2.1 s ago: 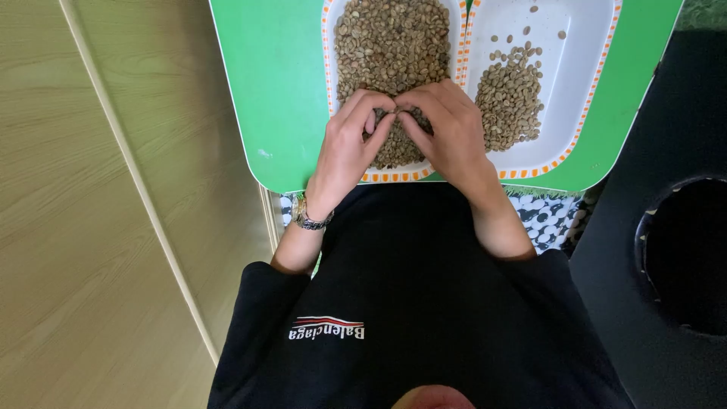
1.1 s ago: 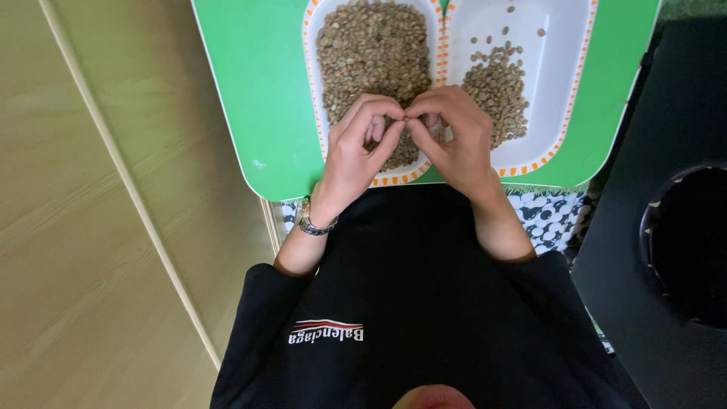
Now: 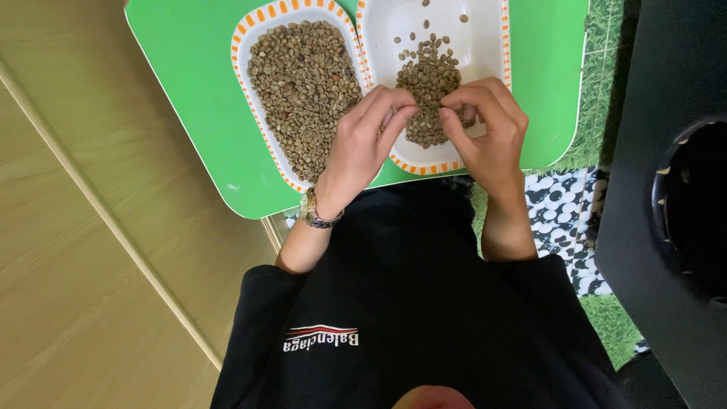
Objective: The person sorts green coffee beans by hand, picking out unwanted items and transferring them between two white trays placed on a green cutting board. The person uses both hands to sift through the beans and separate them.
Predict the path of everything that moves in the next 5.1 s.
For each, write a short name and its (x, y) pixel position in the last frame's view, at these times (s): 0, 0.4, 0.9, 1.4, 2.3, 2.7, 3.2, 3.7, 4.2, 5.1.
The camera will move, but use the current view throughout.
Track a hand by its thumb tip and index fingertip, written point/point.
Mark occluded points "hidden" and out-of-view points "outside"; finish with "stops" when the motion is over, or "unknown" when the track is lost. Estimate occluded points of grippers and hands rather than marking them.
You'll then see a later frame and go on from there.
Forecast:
green coffee bean: hidden hidden hidden hidden (323, 123) (358, 114) (423, 90) hidden hidden hidden
green coffee bean: hidden hidden hidden hidden hidden (295, 126) (328, 130) (428, 124) hidden hidden
left hand: (413, 105)/(416, 105) (323, 125)/(321, 121) (287, 131)/(287, 121) (295, 127)/(294, 118) (298, 123)/(295, 123) (295, 122)/(295, 127) (329, 139)/(327, 127) (420, 136)/(425, 120) (361, 158)/(366, 151) (316, 150)/(311, 130)
right hand: (444, 101)/(445, 101) (444, 95)/(445, 93) (322, 121)/(315, 111) (310, 120)/(300, 112) (326, 119)/(322, 115) (361, 113)/(358, 107) (427, 95)/(426, 82) (448, 105)/(450, 89) (377, 117)/(379, 109) (328, 142)/(316, 123)

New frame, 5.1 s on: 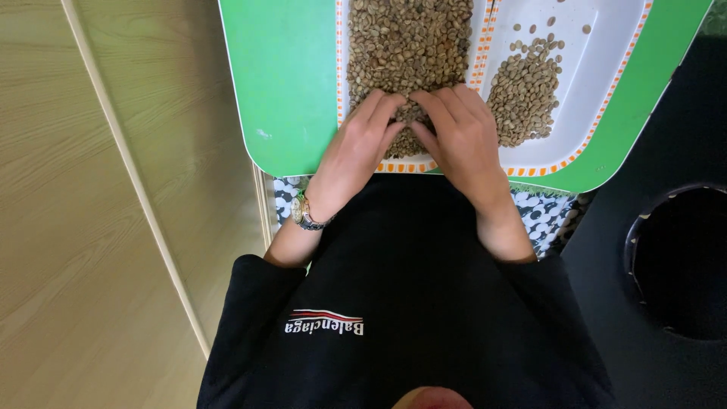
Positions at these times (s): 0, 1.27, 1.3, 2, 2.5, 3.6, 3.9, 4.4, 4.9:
green coffee bean: hidden hidden hidden (420, 98) (439, 105) hidden hidden hidden hidden
left hand: (402, 123)/(407, 100) (410, 103)/(411, 92) (410, 103)/(411, 93) (407, 107)/(402, 100) (415, 109)/(410, 102) (453, 132)/(455, 119) (396, 110)/(391, 99) (399, 105)/(399, 92) (418, 95)/(406, 98)
right hand: (413, 116)/(413, 93) (413, 103)/(417, 93) (413, 102)/(417, 94) (425, 93)/(423, 91) (441, 99)/(443, 101) (497, 119)/(509, 119) (429, 104)/(437, 94) (427, 98)/(431, 85) (430, 92)/(438, 93)

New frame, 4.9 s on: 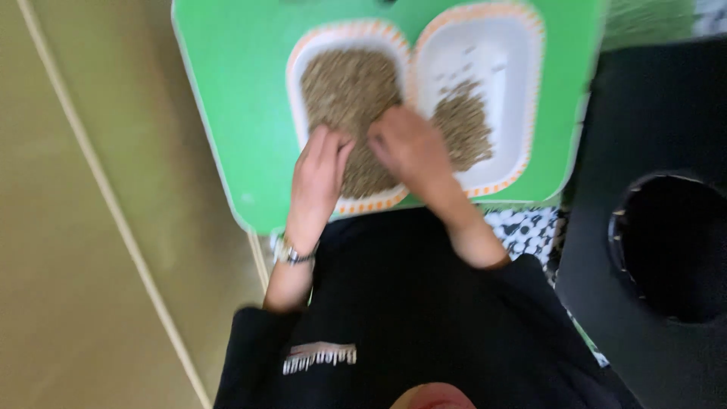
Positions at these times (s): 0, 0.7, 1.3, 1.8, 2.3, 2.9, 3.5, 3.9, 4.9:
green coffee bean: (370, 134) (472, 140) hidden hidden hidden hidden hidden hidden hidden
green coffee bean: hidden hidden (403, 169) (375, 186) (430, 144) hidden hidden hidden hidden
green coffee bean: hidden hidden hidden hidden hidden hidden (358, 138) (392, 152) (472, 142)
left hand: (355, 141)/(347, 144) (363, 147)/(359, 145) (403, 168)/(393, 163) (377, 182)/(366, 184) (336, 144)/(331, 130) (335, 138)/(335, 136) (362, 138)/(359, 135) (387, 165)/(390, 152) (442, 157)/(443, 155)
right hand: (371, 138)/(378, 137) (472, 137)/(477, 139) (411, 168)/(418, 163) (379, 184)/(377, 180) (430, 147)/(436, 142) (416, 141)/(422, 141) (420, 141)/(424, 135) (393, 157)/(398, 150) (470, 144)/(479, 147)

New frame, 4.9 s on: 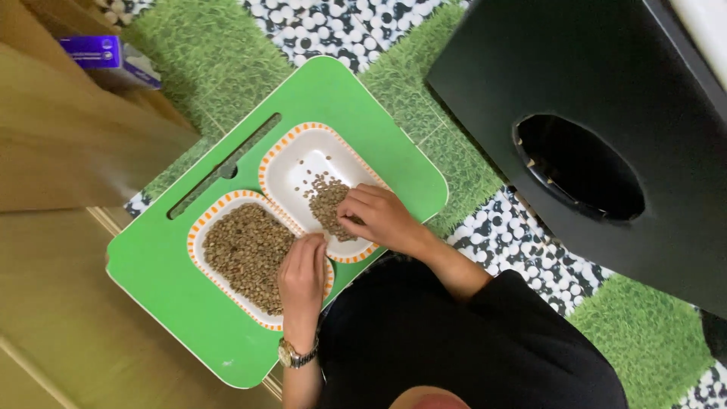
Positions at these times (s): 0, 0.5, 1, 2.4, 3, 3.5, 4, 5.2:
green coffee bean: hidden hidden hidden (273, 287) (281, 280) (273, 267) (303, 241) hidden
left hand: (326, 241)/(325, 240) (302, 268)/(290, 268) (282, 293)/(271, 288) (271, 293)/(266, 289) (267, 296)/(267, 289) (274, 279)/(268, 274) (297, 269)/(292, 262) (273, 278)/(264, 272)
right hand: (341, 219)/(346, 217) (316, 251)/(322, 244) (302, 274)/(309, 265) (282, 287)/(272, 282) (284, 278)/(279, 280) (288, 268)/(280, 265) (310, 243)/(305, 240) (282, 262)/(264, 251)

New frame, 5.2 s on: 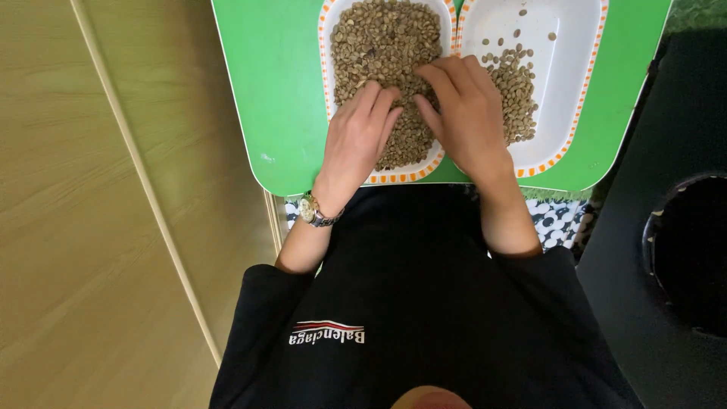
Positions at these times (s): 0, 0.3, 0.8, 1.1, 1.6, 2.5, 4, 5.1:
green coffee bean: hidden hidden (416, 87) (432, 99) (500, 99) hidden hidden hidden
left hand: (398, 108)/(398, 94) (393, 103)/(392, 77) (385, 100)/(383, 74) (381, 94)/(377, 69) (384, 88)/(382, 75) (479, 116)/(481, 108) (401, 146)/(386, 129) (382, 139)/(385, 118)
right hand: (418, 99)/(418, 69) (421, 93)/(418, 74) (419, 90)/(414, 79) (434, 104)/(434, 92) (502, 107)/(504, 96) (477, 107)/(480, 107) (420, 139)/(431, 114) (396, 137)/(395, 121)

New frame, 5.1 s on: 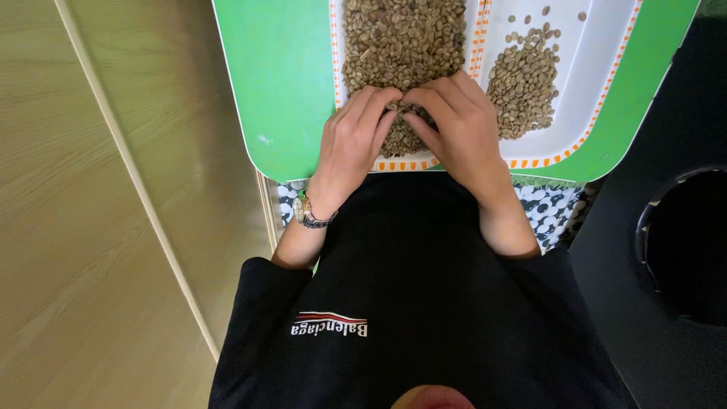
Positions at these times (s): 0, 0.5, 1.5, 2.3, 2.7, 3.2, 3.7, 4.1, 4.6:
green coffee bean: hidden hidden hidden hidden (407, 101) (457, 105) (544, 99) (559, 92) hidden
green coffee bean: hidden hidden hidden hidden (396, 102) (403, 112) (478, 116) (535, 110) hidden
left hand: (392, 117)/(397, 93) (425, 101)/(425, 89) (398, 108)/(387, 107) (399, 98)/(399, 95) (397, 97)/(393, 98) (406, 109)/(401, 111) (485, 112)/(474, 114) (544, 109)/(526, 112) (458, 110)/(443, 106)
right hand: (407, 115)/(408, 97) (432, 105)/(438, 92) (421, 111)/(422, 100) (407, 97)/(412, 93) (410, 93)/(410, 94) (458, 101)/(462, 104) (546, 92)/(553, 102) (557, 90)/(565, 93) (521, 100)/(540, 91)

